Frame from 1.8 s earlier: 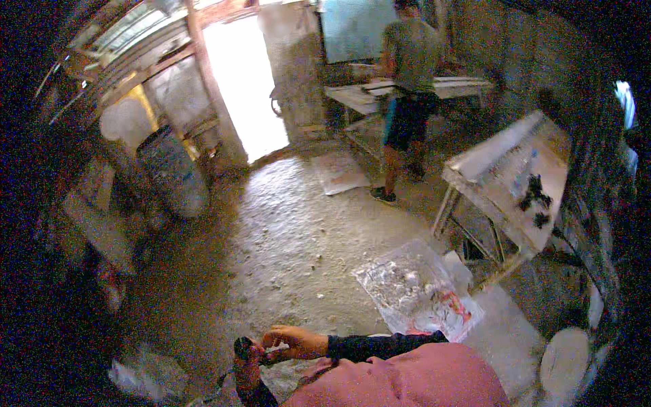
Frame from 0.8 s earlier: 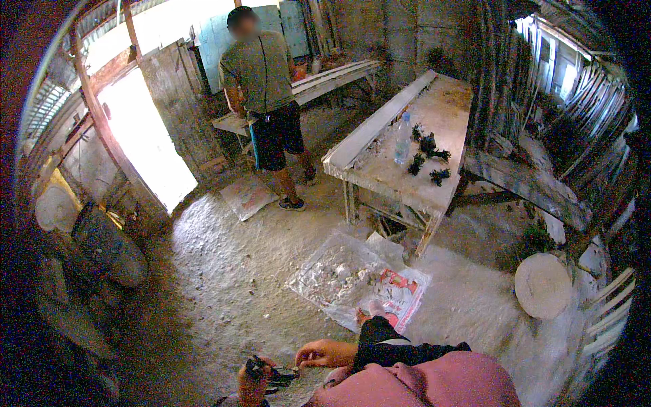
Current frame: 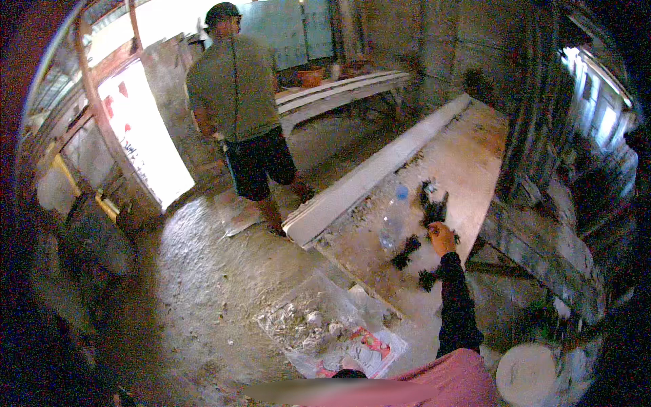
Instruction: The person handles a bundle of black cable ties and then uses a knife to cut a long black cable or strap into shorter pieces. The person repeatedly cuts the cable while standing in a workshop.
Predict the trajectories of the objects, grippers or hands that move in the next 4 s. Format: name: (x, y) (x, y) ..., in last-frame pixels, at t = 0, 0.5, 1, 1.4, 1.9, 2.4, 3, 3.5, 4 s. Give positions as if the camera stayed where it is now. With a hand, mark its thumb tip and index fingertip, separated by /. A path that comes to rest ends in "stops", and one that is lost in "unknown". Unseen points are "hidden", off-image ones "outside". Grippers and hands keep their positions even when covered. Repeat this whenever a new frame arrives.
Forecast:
black strap bundle: outside outside (151, 400) (134, 393) (128, 396) (138, 403) outside outside outside
dark-bladed knife: hidden hidden (471, 197) (352, 302) (155, 406) outside outside outside outside
left hand: (142, 396)/(136, 387) outside (152, 397)/(150, 396) (138, 392)/(138, 391) (132, 395)/(132, 395) (139, 403)/(134, 399) outside outside outside
right hand: (428, 232)/(430, 228) (428, 200)/(431, 200) (478, 198)/(472, 197) (350, 307)/(343, 311) outside outside outside outside outside

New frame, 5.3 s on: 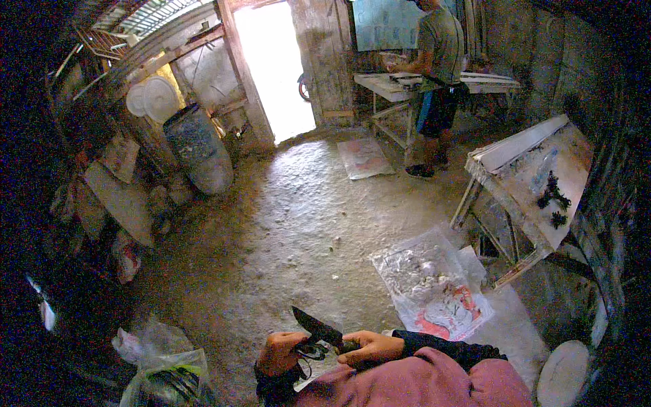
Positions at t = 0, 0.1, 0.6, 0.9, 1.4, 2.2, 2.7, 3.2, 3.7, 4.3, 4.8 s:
black strap bundle: (310, 348) (310, 349) (306, 341) (320, 346) (329, 343) (347, 339) (337, 332) (341, 330) (348, 343) (344, 353) (334, 365)
dark-bladed knife: (324, 332) (327, 333) (333, 329) (327, 328) (335, 328) (350, 322) (358, 314) (345, 316) (344, 327) (339, 332) (331, 343)
left hand: (304, 349)/(310, 339) (303, 348)/(310, 341) (306, 346)/(310, 334) (317, 351)/(321, 340) (325, 348)/(326, 338) (346, 349)/(350, 337) (337, 342)/(334, 335) (335, 330)/(333, 321) (342, 339)/(338, 337) (338, 346)/(333, 342) (327, 361)/(322, 356)
right hand: (340, 360)/(338, 357) (343, 361)/(341, 359) (350, 357)/(345, 354) (343, 348)/(340, 352) (350, 340)/(355, 334) (360, 333)/(370, 321) (366, 325)/(377, 315) (360, 338)/(356, 327) (362, 352)/(349, 343) (356, 362)/(345, 354) (351, 376)/(340, 369)

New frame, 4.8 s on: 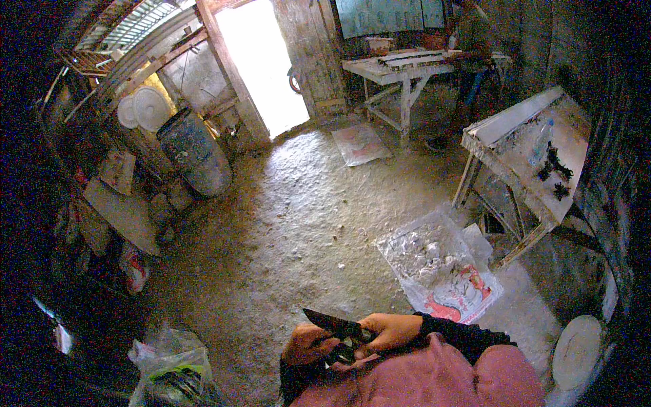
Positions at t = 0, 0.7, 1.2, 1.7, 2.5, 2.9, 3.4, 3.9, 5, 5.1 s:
black strap bundle: (343, 350) (342, 355) (306, 305) (312, 305) (318, 305) (390, 320) (469, 327) (568, 295) (621, 255) (625, 245)
dark-bladed knife: (338, 326) (349, 327) (383, 272) (356, 303) (363, 321) (414, 341) (479, 329) (577, 295) (624, 250) (627, 240)
left hand: (336, 346)/(330, 343) (325, 342)/(318, 343) (300, 305)/(303, 309) (315, 329)/(309, 287) (323, 309)/(319, 300) (386, 325)/(388, 321) (468, 338)/(464, 327) (561, 305)/(558, 301) (619, 259)/(617, 262) (625, 247)/(623, 251)
right hand: (360, 360)/(349, 354) (370, 348)/(356, 344) (376, 302)/(385, 301) (360, 332)/(361, 329) (374, 345)/(374, 343) (416, 363)/(410, 359) (478, 355)/(474, 359) (578, 311)/(571, 323) (625, 257)/(622, 270) (628, 246)/(625, 258)

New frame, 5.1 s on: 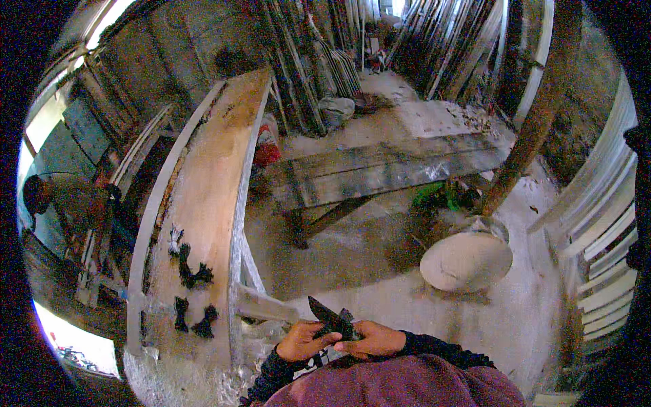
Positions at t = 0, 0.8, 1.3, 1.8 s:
black strap bundle: (337, 328) (266, 248) (272, 192) (228, 185)
dark-bladed knife: (333, 319) (387, 128) (319, 186) (232, 179)
left hand: (337, 337)/(341, 334) (266, 246)/(260, 249) (274, 187)/(273, 194) (235, 194)/(241, 193)
right hand: (336, 348)/(353, 354) (385, 139)/(389, 144) (328, 186)/(329, 193) (240, 179)/(239, 185)

